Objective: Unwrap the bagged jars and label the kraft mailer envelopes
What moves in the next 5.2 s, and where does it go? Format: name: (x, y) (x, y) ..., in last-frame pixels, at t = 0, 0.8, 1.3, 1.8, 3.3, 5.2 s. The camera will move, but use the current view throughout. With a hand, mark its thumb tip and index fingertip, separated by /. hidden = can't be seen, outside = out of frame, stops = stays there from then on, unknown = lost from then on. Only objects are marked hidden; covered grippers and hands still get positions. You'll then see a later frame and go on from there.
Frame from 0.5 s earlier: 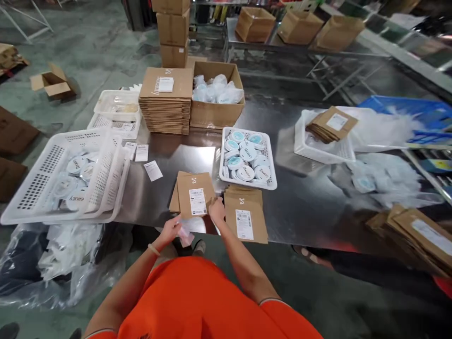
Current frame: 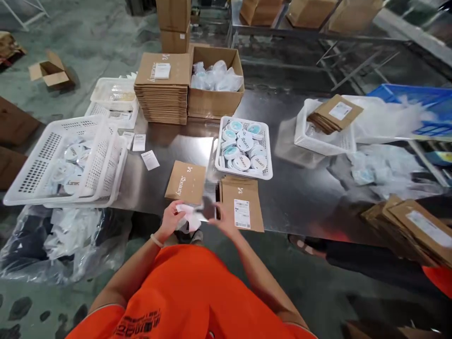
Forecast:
strip of white shipping labels: (190, 217) (180, 221) (181, 213) (178, 208) (166, 221) (181, 207)
left hand: (188, 213)/(184, 203) (186, 222)/(183, 213) (184, 213)/(183, 208) (178, 209)/(177, 202) (168, 211)/(167, 208) (184, 212)/(184, 204)
right hand: (211, 220)/(215, 206) (181, 214)/(183, 213) (187, 205)/(185, 208) (180, 200)/(180, 198) (179, 187)/(184, 177) (183, 207)/(189, 207)

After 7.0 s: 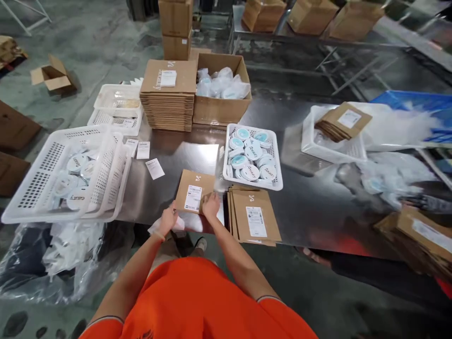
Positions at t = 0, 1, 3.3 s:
strip of white shipping labels: (175, 225) (195, 238) (196, 232)
flat kraft mailer: (195, 193) (256, 222) hidden
flat kraft mailer: hidden (194, 194) (252, 216)
left hand: (179, 211)/(179, 204) (184, 220)/(183, 218) (199, 237)/(197, 226)
right hand: (208, 196)/(210, 191) (199, 231)/(200, 229) (260, 217)/(264, 210)

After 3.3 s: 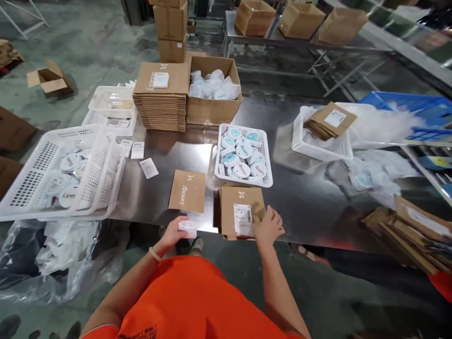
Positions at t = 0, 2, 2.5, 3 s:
strip of white shipping labels: (187, 228) (173, 226) (180, 224) (189, 222)
flat kraft mailer: (188, 191) (188, 191) (197, 190) (247, 213)
left hand: (190, 233)/(189, 222) (173, 222)/(174, 225) unknown
right hand: (249, 212)/(253, 206) (185, 197)/(185, 188) (217, 196)/(219, 190) (194, 231)/(196, 229)

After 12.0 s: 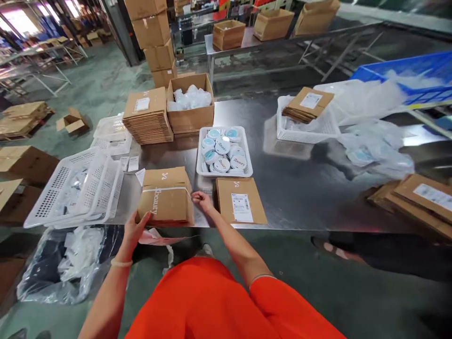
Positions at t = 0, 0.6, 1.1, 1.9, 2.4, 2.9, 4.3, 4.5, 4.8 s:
strip of white shipping labels: (155, 238) (157, 240) (157, 229) (126, 257) (108, 273) (112, 295) (142, 242) (152, 226) (161, 223)
thin white bundle strap: (167, 189) (168, 189) (174, 189) (114, 214) (18, 281) (7, 261) hidden hidden hidden
left hand: (149, 213)/(146, 210) (150, 212)/(147, 210) (162, 196)/(164, 189) unknown
right hand: (192, 199)/(194, 198) (190, 194)/(192, 196) (188, 196)/(191, 195) (135, 208)/(134, 208) outside/(13, 278) (40, 267)/(52, 263) (141, 239)/(144, 245) (157, 203)/(159, 206) (166, 181)/(168, 183)

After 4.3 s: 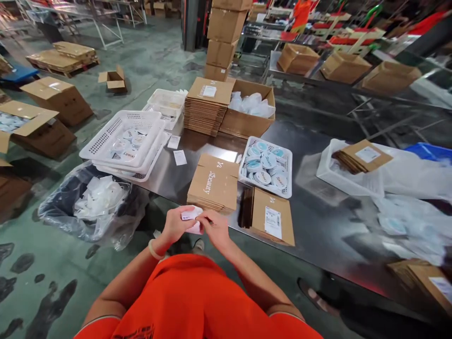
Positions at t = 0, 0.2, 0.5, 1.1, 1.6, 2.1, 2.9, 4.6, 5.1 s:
strip of white shipping labels: (192, 219) (207, 209) (208, 209) (190, 216) (199, 222) (193, 216) (202, 215) (202, 215) (208, 227)
flat kraft mailer: (215, 182) (215, 182) (215, 182) (215, 182) (265, 198) (279, 218) (279, 218) (279, 218) hidden
flat kraft mailer: hidden hidden hidden hidden (213, 182) (213, 182) (213, 182) (219, 182) (281, 217)
left hand: (196, 221)/(194, 211) (210, 227)/(206, 221) (215, 227)/(211, 221) (189, 201)/(188, 194) (202, 213)/(202, 211) (190, 207)/(184, 195) (205, 217)/(204, 208) (203, 206)/(202, 197) (207, 229)/(206, 217)
right hand: (197, 217)/(196, 223) (221, 190)/(220, 193) (221, 172)/(223, 175) (216, 178)/(221, 168) (285, 208)/(281, 202) (202, 230)/(203, 229) (207, 213)/(206, 210) (238, 185)/(241, 182) (260, 217)/(264, 211)

